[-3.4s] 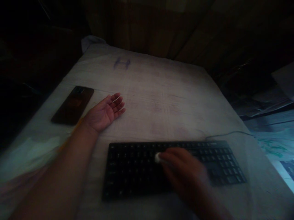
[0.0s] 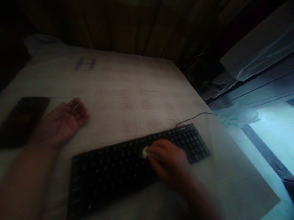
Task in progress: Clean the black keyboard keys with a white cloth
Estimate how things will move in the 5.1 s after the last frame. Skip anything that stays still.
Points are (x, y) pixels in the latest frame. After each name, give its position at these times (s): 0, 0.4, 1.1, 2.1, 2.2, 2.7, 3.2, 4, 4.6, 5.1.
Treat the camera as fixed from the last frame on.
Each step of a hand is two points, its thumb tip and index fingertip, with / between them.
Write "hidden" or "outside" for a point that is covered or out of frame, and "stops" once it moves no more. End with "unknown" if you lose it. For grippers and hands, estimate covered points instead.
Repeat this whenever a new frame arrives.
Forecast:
small white cloth: (145, 153) (156, 149) (152, 149) (155, 147) (156, 146) (157, 144) (142, 150) (112, 161) (75, 174) (97, 169)
right hand: (152, 154)/(145, 152) (161, 148)/(156, 149) (156, 151)/(152, 149) (162, 147)/(157, 145) (161, 147)/(157, 146) (161, 146)/(157, 143) (149, 151)/(143, 150) (117, 159)/(113, 158) (82, 172)/(79, 173) (105, 169)/(98, 171)

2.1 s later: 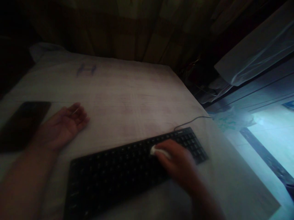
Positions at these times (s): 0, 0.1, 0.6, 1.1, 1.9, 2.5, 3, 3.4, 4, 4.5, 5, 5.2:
small white cloth: (153, 150) (154, 150) (155, 148) (140, 154) (110, 165) (73, 178) (96, 174) (75, 181) (80, 181) (75, 193) (78, 193) (69, 195)
right hand: (160, 151)/(156, 149) (159, 150)/(155, 149) (159, 149)/(155, 147) (147, 155)/(141, 154) (115, 163)/(112, 161) (80, 177)/(77, 178) (103, 173)/(96, 175) (80, 179)/(77, 179) (88, 182)/(81, 181) (87, 190)/(80, 198) (87, 191)/(81, 200) (79, 193)/(75, 200)

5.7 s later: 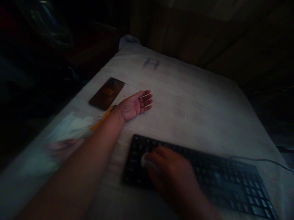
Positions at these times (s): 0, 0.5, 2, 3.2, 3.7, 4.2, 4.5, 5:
small white cloth: (144, 159) (140, 160) (155, 161) (156, 161) (157, 163) (160, 162) (161, 161) (162, 149)
left hand: (143, 91)/(149, 92) (143, 92)/(149, 92) (143, 91)/(149, 91) (143, 91)/(150, 91) (143, 91)/(150, 91) (142, 91)/(150, 92) (142, 91)/(149, 92) (148, 96)/(156, 95)
right hand: (153, 164)/(145, 163) (147, 163)/(140, 163) (164, 166)/(159, 166) (163, 167)/(157, 162) (164, 167)/(156, 164) (168, 166)/(161, 163) (168, 165)/(161, 161) (168, 153)/(163, 149)

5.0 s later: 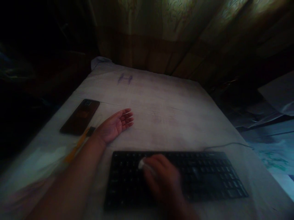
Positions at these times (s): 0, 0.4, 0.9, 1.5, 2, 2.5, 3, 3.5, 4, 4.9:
small white cloth: (142, 164) (141, 156) (167, 146) (158, 157) (149, 166) (141, 167) (147, 175) (146, 178) (143, 178) (150, 175)
left hand: (123, 113)/(129, 111) (131, 117)/(137, 115) (137, 119)/(141, 117) (138, 113)/(143, 111) (136, 111)/(141, 110) stops
right hand: (147, 166)/(142, 163) (146, 158)/(141, 156) (172, 145)/(167, 145) (163, 159)/(159, 156) (154, 168)/(149, 169) (147, 170)/(142, 170) (153, 178)/(147, 176) (153, 179)/(146, 179) (151, 181)/(145, 180) (157, 178)/(150, 176)

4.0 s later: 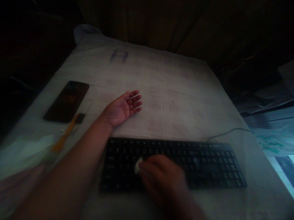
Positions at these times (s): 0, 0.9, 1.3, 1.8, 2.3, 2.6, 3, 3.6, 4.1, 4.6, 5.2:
small white cloth: (138, 166) (145, 163) (157, 162) (157, 161) (199, 157) (241, 160) (226, 166) (160, 162) (178, 161) (170, 160) (192, 156)
black wired keyboard: (172, 163) (172, 163) (172, 163) (172, 163) (172, 163) (170, 171) (165, 176) (166, 182) stops
left hand: (130, 93)/(137, 93) (130, 92)/(138, 93) (130, 93)/(138, 93) (129, 93)/(137, 92) (123, 99)/(129, 95) (103, 125)/(107, 118) (94, 135)/(99, 130) (99, 143)/(107, 130) stops
right hand: (147, 169)/(140, 167) (153, 166)/(146, 163) (164, 165)/(156, 164) (164, 165)/(157, 162) (206, 162)/(198, 154) (249, 164)/(230, 154) (235, 168)/(220, 160) (167, 167)/(159, 162) (185, 168)/(176, 160) (176, 166)/(167, 159) (201, 163)/(191, 152)

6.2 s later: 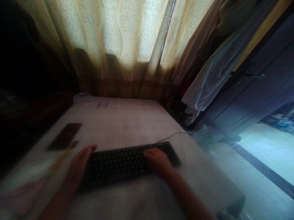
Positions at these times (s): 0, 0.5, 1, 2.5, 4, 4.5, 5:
small white cloth: (145, 153) (147, 153) (146, 153) (152, 156) (150, 149) (151, 153) (154, 163)
right hand: (149, 158)/(143, 158) (149, 156)/(146, 158) (147, 155)/(146, 158) (154, 156)/(151, 156) (149, 148)/(149, 144) (154, 154)/(150, 153) (158, 163)/(156, 166)

